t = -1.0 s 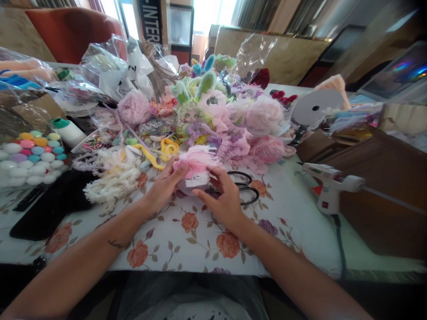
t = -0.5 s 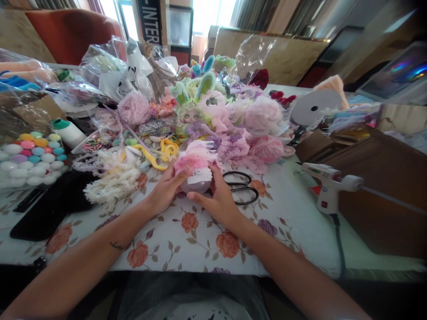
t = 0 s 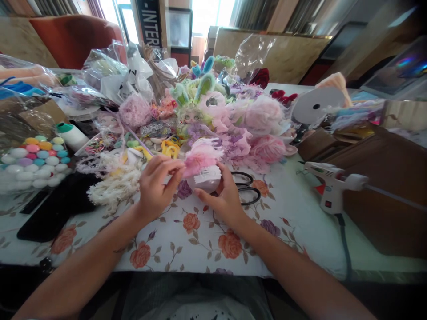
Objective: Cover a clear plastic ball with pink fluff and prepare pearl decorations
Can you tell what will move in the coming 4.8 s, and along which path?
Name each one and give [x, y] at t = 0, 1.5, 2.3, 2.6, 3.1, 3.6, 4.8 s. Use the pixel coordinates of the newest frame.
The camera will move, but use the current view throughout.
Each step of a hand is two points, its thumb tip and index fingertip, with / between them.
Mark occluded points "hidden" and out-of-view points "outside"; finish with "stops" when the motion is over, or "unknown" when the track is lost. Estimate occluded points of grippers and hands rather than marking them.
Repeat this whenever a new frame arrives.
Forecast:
left hand: [183, 170]/[184, 166] [177, 170]/[183, 163] [203, 196]/[206, 159] [195, 192]/[198, 154] [198, 193]/[201, 157] [196, 187]/[200, 159] [150, 148]/[145, 145]
right hand: [195, 188]/[211, 161] [194, 190]/[208, 164] [201, 184]/[206, 168] [200, 185]/[207, 167] [200, 185]/[208, 167] [200, 185]/[209, 165] [203, 179]/[206, 167]

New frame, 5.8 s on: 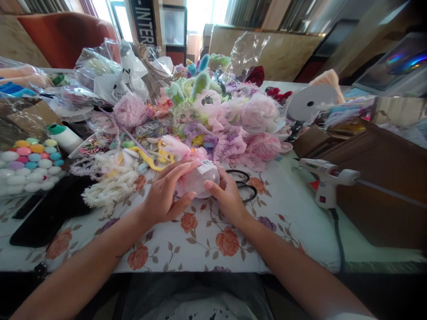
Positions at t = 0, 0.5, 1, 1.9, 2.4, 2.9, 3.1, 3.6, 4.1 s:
left hand: [193, 194]/[193, 165] [194, 192]/[197, 162] [194, 198]/[195, 165] [192, 195]/[194, 166] [189, 194]/[191, 169] [193, 198]/[198, 170] [192, 190]/[195, 162] [194, 200]/[198, 170] [193, 208]/[198, 176]
right hand: [203, 179]/[202, 169] [205, 177]/[204, 169] [202, 187]/[207, 166] [198, 190]/[209, 162] [196, 192]/[207, 163] [198, 189]/[206, 164] [200, 185]/[208, 163] [197, 187]/[208, 161] [195, 191]/[208, 162]

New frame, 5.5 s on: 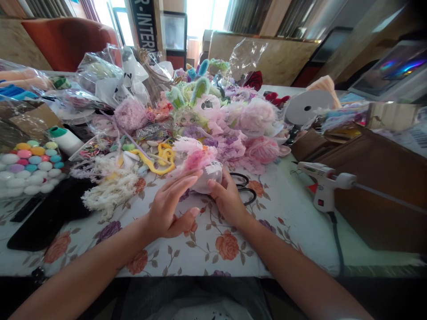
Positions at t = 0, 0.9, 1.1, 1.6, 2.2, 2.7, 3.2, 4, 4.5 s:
clear plastic ball with pink fluff: [203, 169] [202, 169] [202, 170] [208, 164] [201, 172] [198, 178] [196, 179] [201, 172] [200, 172]
left hand: [195, 207]/[199, 174] [189, 194]/[189, 170] [187, 182]/[186, 169] [167, 160]/[167, 161] [189, 179]/[188, 173] [190, 179]/[190, 178] [182, 171]/[180, 177] [160, 182]/[162, 193] [170, 166]/[173, 176]
right hand: [207, 178]/[208, 166] [207, 176]/[206, 168] [207, 177]/[205, 170] [219, 169]/[213, 164] [199, 188]/[207, 167] [194, 194]/[201, 172] [196, 189]/[199, 174] [202, 180]/[206, 168] [202, 180]/[204, 169]

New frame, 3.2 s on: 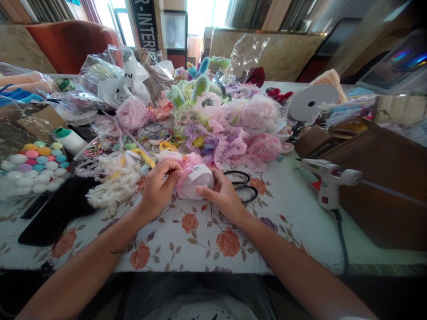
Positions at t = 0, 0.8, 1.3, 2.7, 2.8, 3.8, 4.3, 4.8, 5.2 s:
clear plastic ball with pink fluff: [196, 177] [201, 169] [201, 170] [212, 160] [211, 159] [209, 155] [200, 160] [158, 146] [172, 153]
black scissors: [238, 187] [238, 187] [238, 187] [238, 187] [238, 187] [238, 187] [238, 187] [238, 187] [227, 178]
left hand: [183, 169]/[180, 175] [161, 179]/[163, 190] [170, 164]/[174, 174] [196, 187]/[200, 173] [197, 189]/[202, 171] [204, 173]/[211, 162] [196, 170]/[200, 159] [149, 145]/[157, 142] [158, 148]/[168, 148]
right hand: [197, 186]/[200, 172] [202, 177]/[207, 166] [202, 178]/[205, 167] [225, 159]/[209, 158] [225, 160]/[208, 158] [224, 165]/[211, 160] [202, 182]/[202, 166] [233, 163]/[231, 166] [221, 193]/[222, 187]

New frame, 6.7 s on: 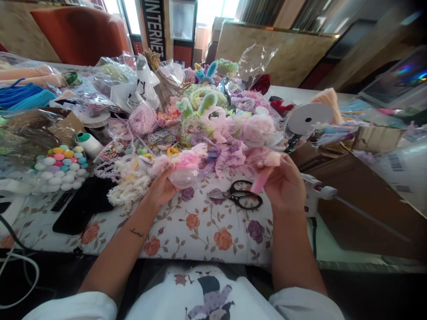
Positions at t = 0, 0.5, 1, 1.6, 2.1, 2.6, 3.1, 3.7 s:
clear plastic ball with pink fluff: [183, 169] [186, 169] [185, 169] [182, 167] [197, 184] [190, 176] [166, 159] [166, 159]
pink and peach ribbon strip: [264, 172] [204, 198] [213, 180] [207, 200] [217, 203] [220, 202] [215, 203] [209, 185]
black scissors: [239, 195] [239, 195] [249, 188] [245, 186] stops
left hand: [175, 163]/[179, 160] [176, 166]/[176, 162] [175, 162]/[180, 158] [171, 160]/[180, 159] [192, 176]/[196, 172] [180, 166]/[184, 164] [152, 153]/[162, 151] [150, 152]/[161, 150]
right hand: [276, 157]/[275, 162] [208, 199]/[206, 203] [220, 179]/[217, 181] [209, 212]/[204, 198] [219, 208]/[211, 196] [241, 203]/[237, 201] [220, 194]/[221, 198] [282, 265]/[276, 260]

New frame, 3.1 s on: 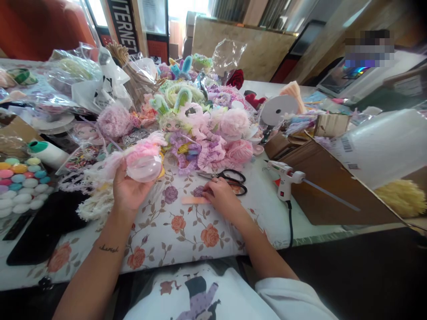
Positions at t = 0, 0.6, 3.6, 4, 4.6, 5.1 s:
clear plastic ball with pink fluff: [143, 162] [143, 161] [141, 153] stops
pink and peach ribbon strip: [199, 200] [193, 183] [193, 183] [193, 183] [193, 183] [198, 183]
black scissors: [228, 180] [228, 180] [221, 173] [220, 173] [222, 173] [226, 174]
left hand: [124, 157]/[136, 153] [122, 156]/[135, 153] [141, 147]/[143, 152] unknown
right hand: [204, 191]/[205, 194] [263, 252]/[258, 248] [228, 171]/[224, 167] [227, 171]/[223, 167] [227, 173]/[221, 169] [219, 179]/[214, 175]

